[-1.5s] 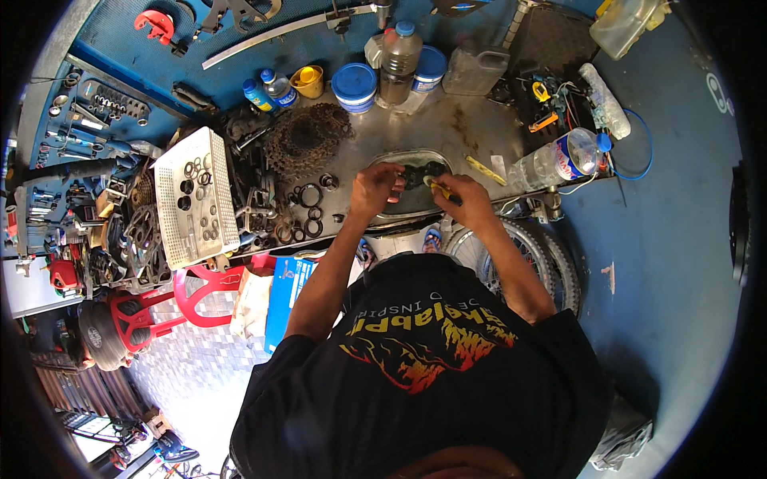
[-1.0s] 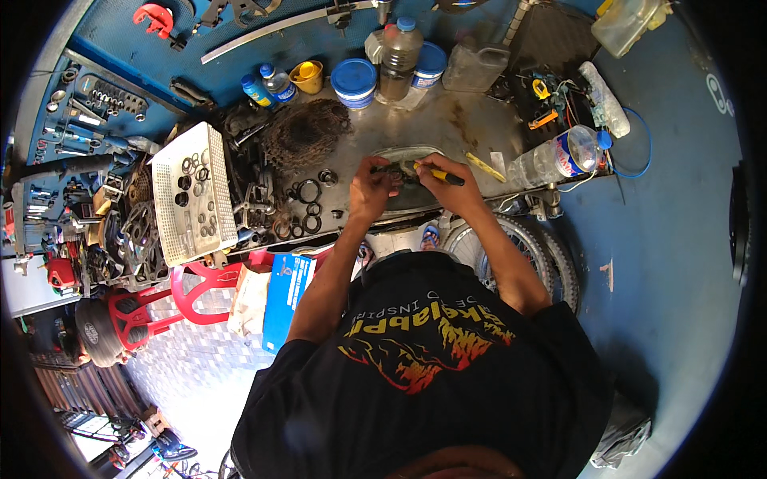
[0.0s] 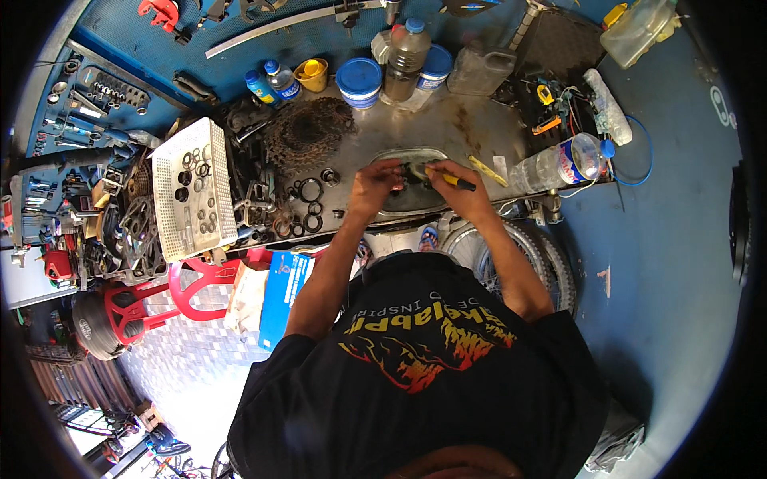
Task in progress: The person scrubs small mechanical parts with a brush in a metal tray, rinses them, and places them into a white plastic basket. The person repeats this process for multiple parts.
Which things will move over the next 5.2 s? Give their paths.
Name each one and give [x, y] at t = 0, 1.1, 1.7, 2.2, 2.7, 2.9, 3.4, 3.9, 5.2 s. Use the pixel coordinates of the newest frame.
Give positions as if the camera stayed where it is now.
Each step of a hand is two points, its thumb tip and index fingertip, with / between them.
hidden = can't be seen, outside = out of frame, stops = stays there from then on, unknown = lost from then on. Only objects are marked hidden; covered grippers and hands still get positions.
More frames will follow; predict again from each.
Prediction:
yellow and black handled brush: [446, 177] [474, 197] [458, 190] [457, 178] [458, 185] [455, 183] [446, 177] [433, 172] [457, 175]
left hand: [394, 175]/[396, 161] [402, 174]/[404, 168] [194, 156]/[192, 158] [411, 197]/[418, 175] [392, 204]/[396, 197] [395, 202]/[399, 195] [393, 175]/[396, 163] stops
right hand: [429, 179]/[429, 168] [463, 190]/[463, 189] [447, 185]/[449, 182] [444, 176]/[448, 172] [446, 182]/[449, 174] [442, 182]/[445, 174] [425, 177]/[427, 172] [416, 171]/[418, 164] [443, 172]/[445, 170]

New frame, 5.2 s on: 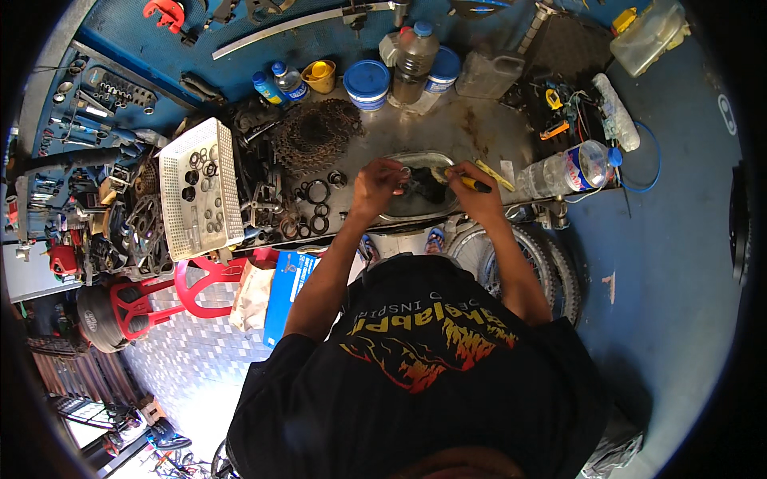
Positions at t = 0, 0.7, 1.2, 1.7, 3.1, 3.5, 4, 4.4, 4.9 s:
yellow and black handled brush: [464, 180] [470, 196] [466, 194] [474, 194] [457, 191] [449, 177] [434, 166] [434, 182] [436, 190]
small metal ring part: [405, 174] [234, 150] hidden hidden hidden hidden hidden hidden hidden
thin metal ring: hidden hidden hidden hidden [397, 185] [398, 171] [398, 167] [401, 164] [402, 177]
left hand: [399, 176]/[400, 165] [234, 154]/[234, 147] [237, 138]/[231, 130] [409, 212]/[408, 184] [400, 193]/[406, 186] [394, 169]/[396, 163] [393, 165]/[399, 157] [393, 160]/[395, 152] [397, 168]/[402, 168]
right hand: [450, 176]/[452, 174] [460, 194]/[462, 189] [455, 192]/[455, 185] [463, 190]/[464, 183] [448, 195]/[450, 183] [436, 178]/[440, 172] [419, 162]/[424, 158] [421, 180]/[421, 173] [424, 191]/[422, 179]

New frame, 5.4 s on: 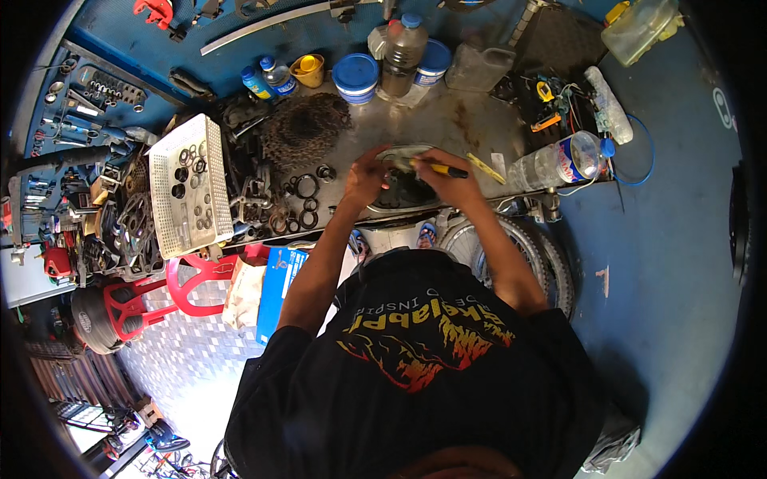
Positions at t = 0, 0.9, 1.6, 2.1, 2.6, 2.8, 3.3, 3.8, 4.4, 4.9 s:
yellow and black handled brush: [436, 168] [458, 171] [463, 180] [458, 178] [468, 177] [465, 174] [458, 177] [448, 179] [434, 168] [436, 167]
thin metal ring: [391, 169] [388, 156] [212, 137] hidden hidden hidden hidden hidden hidden hidden
left hand: [382, 168]/[389, 149] [386, 150]/[387, 143] [219, 135]/[219, 130] [334, 148]/[332, 128] [389, 195]/[393, 180] [387, 199]/[391, 186] [392, 192]/[396, 181] [379, 171]/[384, 163] [384, 160]/[386, 149] [390, 165]/[394, 158]
right hand: [416, 172]/[417, 164] [442, 170]/[445, 163] [457, 179]/[457, 170] [451, 176]/[451, 169] [457, 175]/[457, 166] [455, 174]/[455, 165] [447, 179]/[449, 167] [441, 186]/[442, 172] [414, 166]/[416, 162] [425, 169]/[428, 164]

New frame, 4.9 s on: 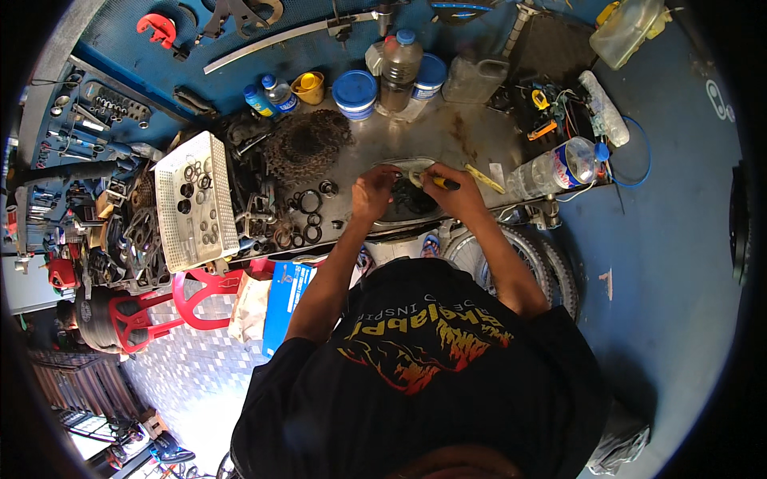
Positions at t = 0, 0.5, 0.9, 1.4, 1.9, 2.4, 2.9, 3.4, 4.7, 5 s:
yellow and black handled brush: [435, 180] [426, 175] [423, 187] [436, 190] [424, 175] [428, 187] [440, 186] [471, 203] [455, 195] [453, 200]
left hand: [391, 179]/[395, 172] [382, 180]/[384, 168] [383, 183]/[387, 176] [387, 181]/[392, 171] [385, 179]/[384, 160] [384, 171]/[383, 158] [391, 185]/[393, 179] [429, 190]/[431, 183] [393, 200]/[398, 176] [389, 216]/[397, 199]
right hand: [425, 182]/[427, 177] [405, 179]/[409, 173] [412, 193]/[409, 180] [429, 193]/[428, 182] [408, 174]/[412, 169] [412, 183]/[414, 182] [428, 188]/[427, 175] [462, 204]/[459, 192] [445, 196]/[442, 183] [444, 204]/[443, 188]

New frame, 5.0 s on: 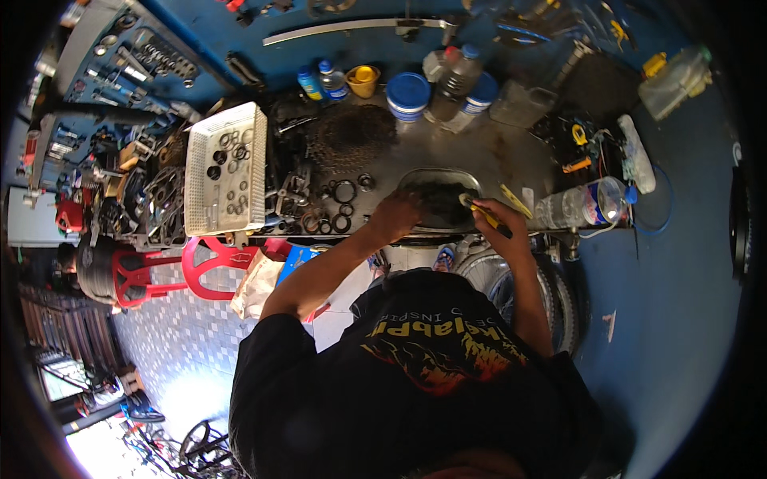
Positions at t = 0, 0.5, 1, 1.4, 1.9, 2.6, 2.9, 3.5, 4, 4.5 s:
yellow and black handled brush: [485, 216] [483, 213] [490, 214] [492, 214] [483, 212] [470, 208] [469, 198] [453, 196] [455, 204] [450, 192]
left hand: [418, 220]/[429, 206] [427, 212]/[428, 189] [469, 225]/[465, 196] [445, 241]/[451, 215] [409, 232]/[416, 223] [419, 187]/[422, 180] [420, 189]/[421, 179] [415, 184]/[417, 183] [418, 190]/[420, 189] [427, 194]/[425, 190]
right hand: [477, 218]/[478, 203] [475, 215]/[475, 199] [481, 214]/[483, 199] [482, 214]/[484, 199] [472, 213]/[474, 201] [462, 213]/[467, 199] [455, 199]/[459, 191] [439, 197]/[441, 188] [443, 202]/[442, 194] [439, 193]/[441, 188]

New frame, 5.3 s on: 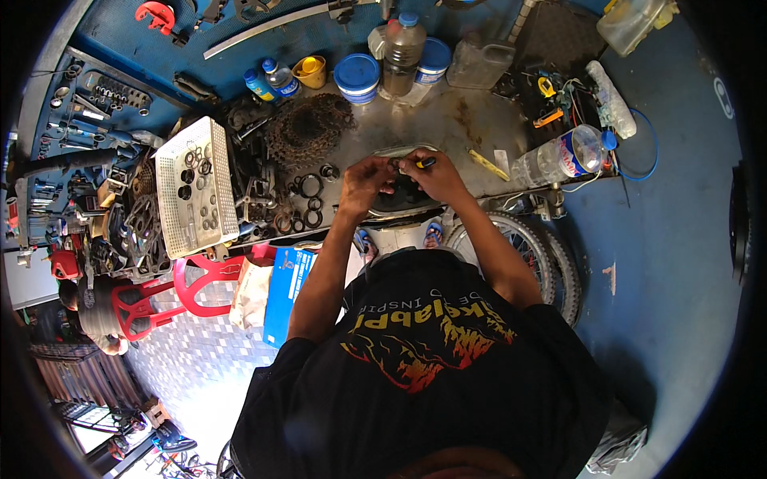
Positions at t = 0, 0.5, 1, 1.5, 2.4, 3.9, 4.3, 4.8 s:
yellow and black handled brush: [417, 164] [416, 165] [416, 164] [417, 162] [423, 160] [415, 169] [443, 165] [426, 152]
right hand: [400, 164]/[403, 166] [399, 164]/[403, 162] [399, 162]/[406, 160] [399, 163]/[406, 161] [402, 158]/[406, 162] [395, 172]/[402, 173] [427, 162]/[435, 155] [403, 150]/[410, 155]

